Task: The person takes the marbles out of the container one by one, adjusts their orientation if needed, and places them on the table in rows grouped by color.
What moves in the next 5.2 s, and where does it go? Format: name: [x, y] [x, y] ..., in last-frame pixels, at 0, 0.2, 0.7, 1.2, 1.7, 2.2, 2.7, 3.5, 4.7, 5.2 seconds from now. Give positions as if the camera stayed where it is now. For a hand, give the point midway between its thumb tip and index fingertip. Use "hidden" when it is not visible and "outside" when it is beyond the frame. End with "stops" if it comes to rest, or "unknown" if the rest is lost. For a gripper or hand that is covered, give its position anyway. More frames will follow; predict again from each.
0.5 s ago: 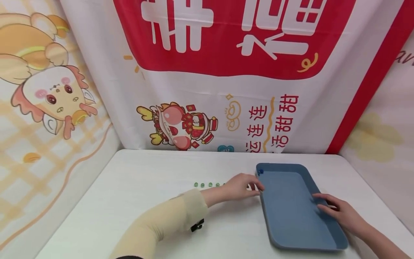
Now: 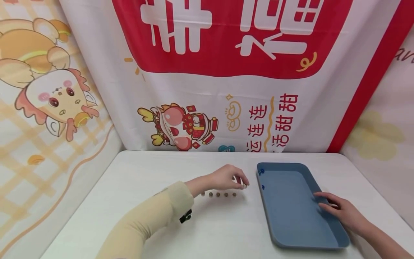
brown glass marble: [246, 186] [244, 187] [244, 192] [242, 194] stops
dark blue glass marble: [263, 187] [263, 187] [263, 187] [263, 187] [263, 187] [263, 187] hidden hidden [260, 185] [246, 191]
left hand: [243, 186] [240, 186] [240, 191] [239, 195] [240, 195] [260, 182] [268, 185] [263, 187] [257, 185] [243, 192]

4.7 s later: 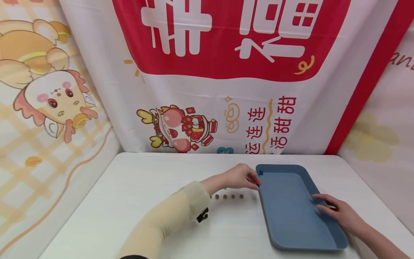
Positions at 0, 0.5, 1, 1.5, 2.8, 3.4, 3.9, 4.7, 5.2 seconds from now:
dark blue glass marble: [259, 186] [245, 192] [216, 190] [196, 199] [193, 205] stops
left hand: [256, 186] [243, 193] [214, 190] [194, 199] [191, 201] [220, 188] [247, 179] [263, 174] [262, 176]

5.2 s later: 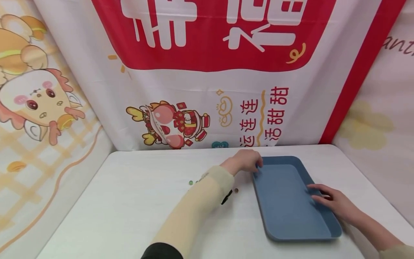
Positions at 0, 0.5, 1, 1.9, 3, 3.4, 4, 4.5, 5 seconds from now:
lighter blue glass marble: hidden hidden hidden hidden [246, 173] [233, 182] [208, 190] [195, 197] [195, 203]
left hand: [256, 170] [254, 169] [254, 169] [254, 173] [244, 173] [231, 183] [206, 190] [194, 197] [192, 203]

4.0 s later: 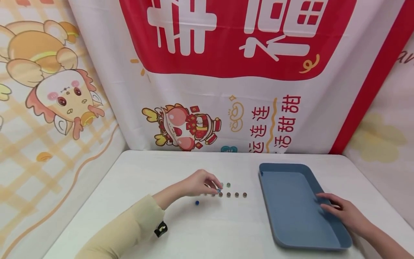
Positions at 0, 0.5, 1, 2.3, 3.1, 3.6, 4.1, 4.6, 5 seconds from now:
lighter blue glass marble: [219, 191] [206, 197] [205, 203] stops
left hand: [217, 190] [204, 197] [202, 203] [234, 178] [263, 167] [262, 173] stops

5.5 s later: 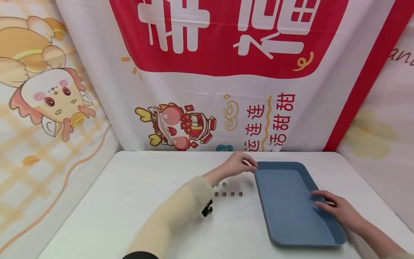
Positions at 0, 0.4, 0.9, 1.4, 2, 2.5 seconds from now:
dark blue glass marble: [256, 169] [245, 176] [225, 183] [211, 196] [208, 204] [208, 204]
left hand: [253, 168] [242, 176] [223, 183] [209, 197] [205, 205] [206, 204]

